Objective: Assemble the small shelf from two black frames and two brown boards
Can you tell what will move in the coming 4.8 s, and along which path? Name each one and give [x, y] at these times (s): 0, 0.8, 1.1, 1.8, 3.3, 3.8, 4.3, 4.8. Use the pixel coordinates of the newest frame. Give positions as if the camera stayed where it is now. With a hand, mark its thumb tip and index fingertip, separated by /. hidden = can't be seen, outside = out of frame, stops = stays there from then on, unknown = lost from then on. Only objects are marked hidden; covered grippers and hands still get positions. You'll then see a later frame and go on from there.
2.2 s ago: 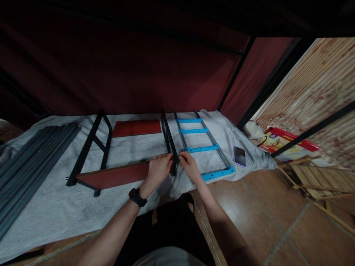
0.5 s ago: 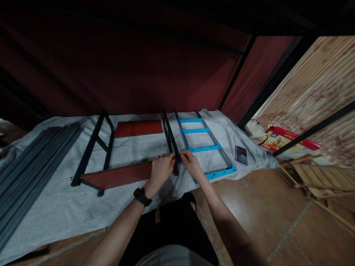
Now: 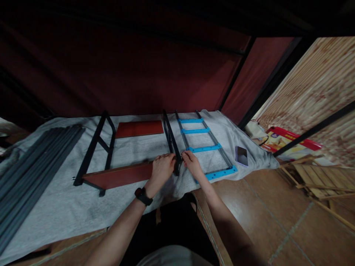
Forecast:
left hand: [174, 160]/[175, 158] [173, 160]/[175, 159] [173, 160]/[175, 159] [140, 185]/[147, 178] [75, 177]/[77, 177] [77, 177]/[76, 180] [76, 175]/[74, 181] [74, 178]/[76, 181]

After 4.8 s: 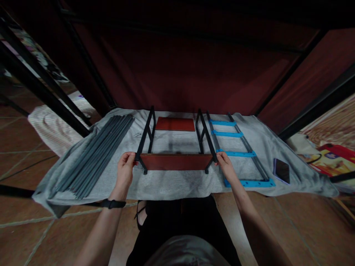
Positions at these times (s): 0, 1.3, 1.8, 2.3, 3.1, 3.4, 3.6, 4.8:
left hand: [136, 154]/[135, 156] [136, 152]/[135, 158] [138, 151]/[135, 156] [136, 152]/[135, 159] [136, 154]/[136, 159] [135, 154]/[135, 159] [136, 154]/[136, 159] [143, 168]/[142, 167]
right hand: [217, 154]/[217, 158] [217, 151]/[217, 159] [217, 152]/[217, 159] [217, 153]/[216, 158] [216, 153]/[217, 161] [216, 154]/[217, 159] [216, 153]/[217, 159] [210, 168]/[209, 168]

